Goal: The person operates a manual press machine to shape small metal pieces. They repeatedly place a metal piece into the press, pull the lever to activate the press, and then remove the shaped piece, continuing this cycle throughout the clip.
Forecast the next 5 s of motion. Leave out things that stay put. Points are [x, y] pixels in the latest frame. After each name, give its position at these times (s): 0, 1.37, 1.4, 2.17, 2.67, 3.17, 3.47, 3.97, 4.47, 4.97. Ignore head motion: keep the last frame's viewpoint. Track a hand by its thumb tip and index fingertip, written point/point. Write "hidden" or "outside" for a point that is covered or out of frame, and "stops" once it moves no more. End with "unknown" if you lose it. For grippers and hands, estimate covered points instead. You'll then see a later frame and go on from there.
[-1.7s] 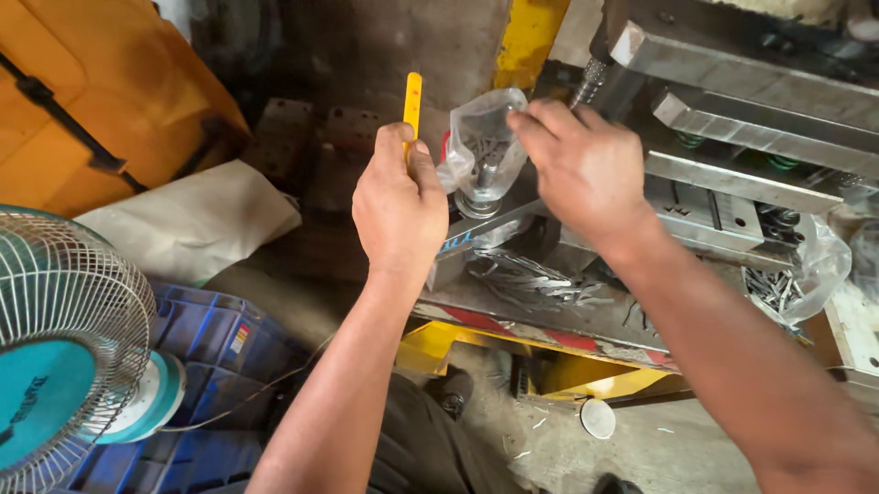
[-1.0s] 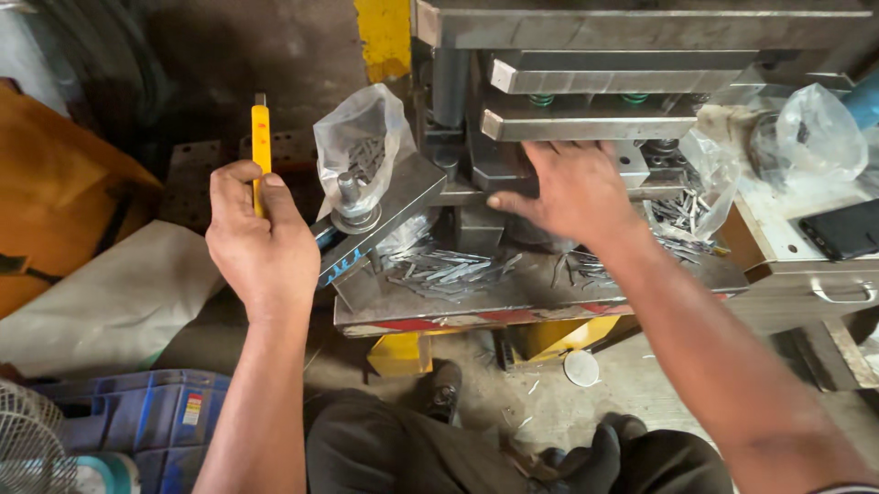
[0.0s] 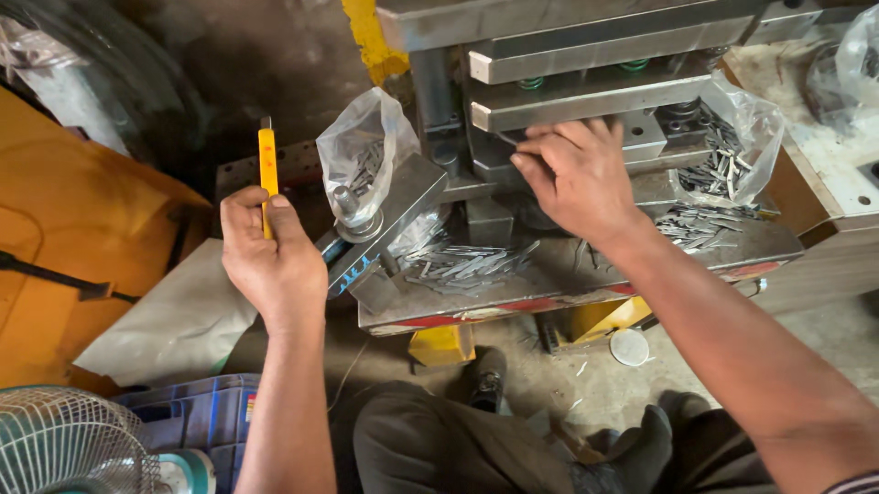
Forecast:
yellow utility knife: [268, 167] [271, 169] [271, 168] [271, 166] [271, 167] [261, 206] [253, 212] [250, 224] hidden hidden
left hand: [276, 198]/[269, 199] [280, 196]/[272, 198] [280, 197]/[272, 198] [279, 200]/[278, 205] [278, 198]/[276, 202] [275, 188]/[266, 190] [274, 198]/[279, 208] [272, 210]/[276, 240] [274, 222]/[288, 235] [271, 218]/[287, 234]
right hand: [516, 161]/[526, 151] [509, 182]/[512, 150] [508, 186]/[512, 147] [537, 196]/[539, 100] [531, 193]/[535, 99] unknown

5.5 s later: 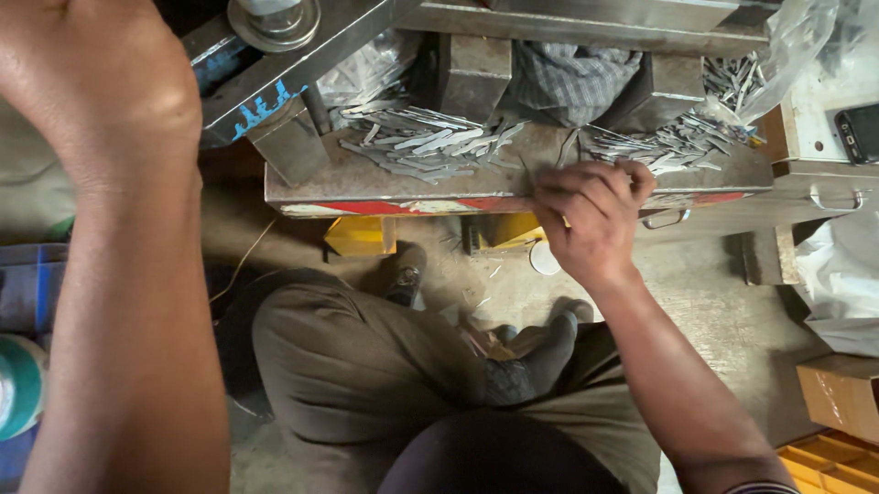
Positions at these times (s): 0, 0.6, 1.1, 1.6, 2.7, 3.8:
thin metal strip: [526, 172] [611, 16] hidden hidden hidden hidden
left hand: outside/[129, 41] outside outside outside outside outside
right hand: [534, 195]/[542, 197] [597, 74]/[611, 28] outside outside [560, 34]/outside [482, 371]/[484, 342]

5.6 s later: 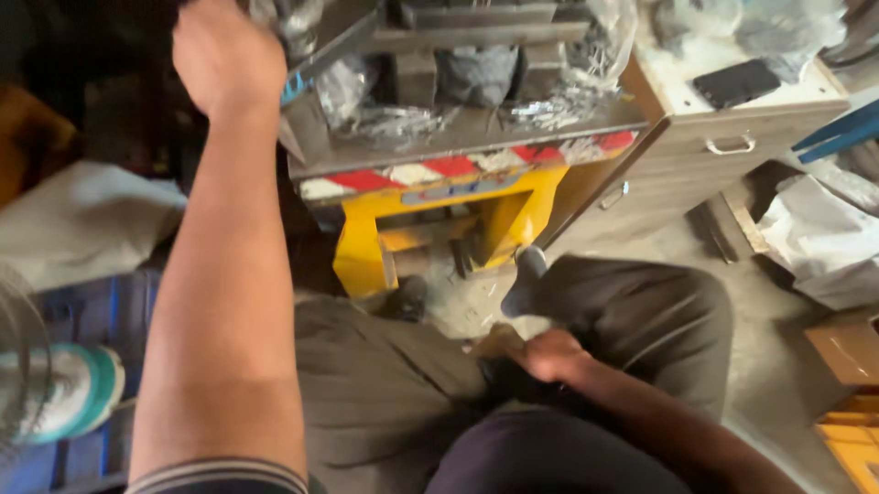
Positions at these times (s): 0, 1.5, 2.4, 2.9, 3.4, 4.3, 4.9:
yellow utility knife: hidden outside [398, 17] [395, 28] [413, 21] [414, 23] [391, 186]
right hand: [497, 350]/[525, 359] [442, 378]/[442, 352] [463, 330]/[465, 319] [465, 332]/[463, 323] [464, 332]/[464, 324] [464, 329]/[463, 319] [483, 236]/[477, 221]

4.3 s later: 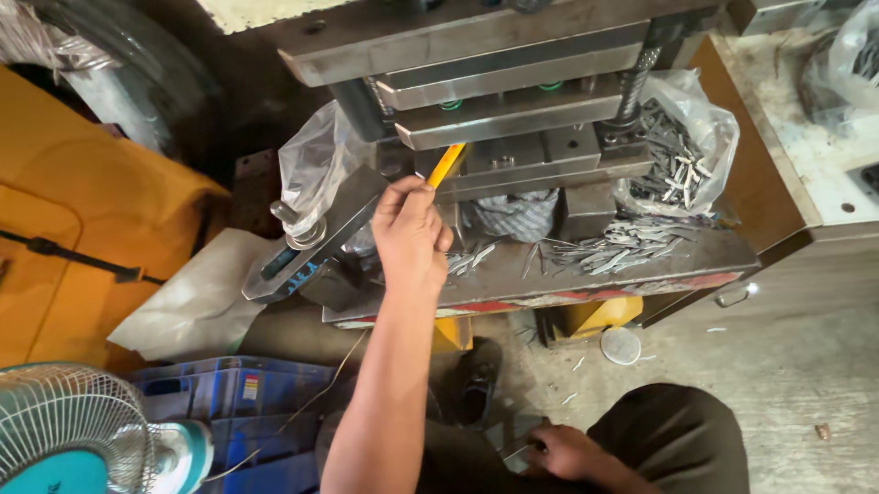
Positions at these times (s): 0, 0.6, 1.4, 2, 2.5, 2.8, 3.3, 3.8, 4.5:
yellow utility knife: [445, 165] [425, 317] [400, 411] [401, 409] [397, 416] stops
left hand: [428, 188]/[422, 187] [402, 359]/[401, 362] [384, 432]/[384, 428] [385, 435]/[386, 428] [385, 435]/[381, 428] [384, 435]/[383, 428] [384, 439]/[383, 431] stops
right hand: [511, 456]/[514, 436] [523, 378]/[519, 359] [413, 195]/[412, 187] [436, 203]/[428, 184] [455, 187]/[470, 120] [453, 191]/[463, 145] [473, 169]/[473, 163] [466, 202]/[464, 130] [490, 193]/[484, 101]

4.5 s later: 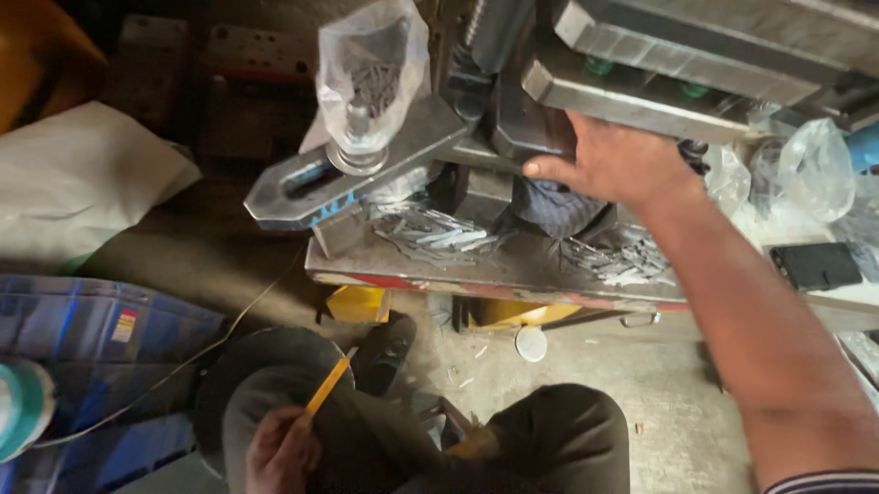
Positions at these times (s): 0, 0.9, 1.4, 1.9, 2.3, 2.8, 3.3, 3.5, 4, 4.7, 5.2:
thin metal strip: hidden hidden [505, 237] [504, 241] [503, 244] [501, 247] [574, 190] [594, 136] hidden hidden hidden

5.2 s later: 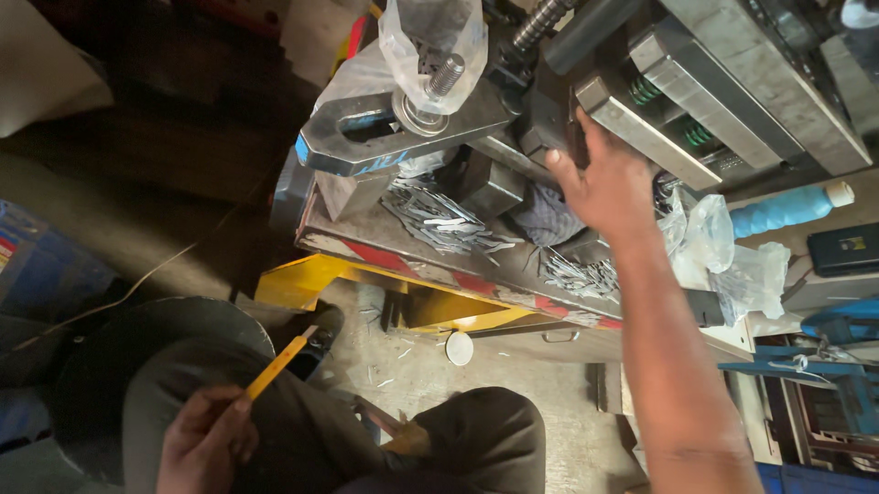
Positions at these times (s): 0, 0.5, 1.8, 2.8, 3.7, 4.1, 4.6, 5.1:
yellow utility knife: [275, 366] [273, 371] [258, 368] [561, 152] [543, 134] [584, 162] [289, 349] [280, 372]
left hand: [241, 402]/[245, 394] [242, 404]/[247, 396] [237, 380]/[241, 366] [540, 157]/[543, 154] [530, 135]/[525, 132] [557, 166]/[557, 162] [256, 354]/[256, 340] [244, 383]/[255, 357]
right hand: [554, 154]/[583, 108] [550, 170]/[602, 104] [529, 195]/[579, 144] [506, 290]/[513, 280] [504, 290]/[511, 278] [503, 289]/[509, 279] [575, 233]/[635, 183] [564, 204]/[623, 157]

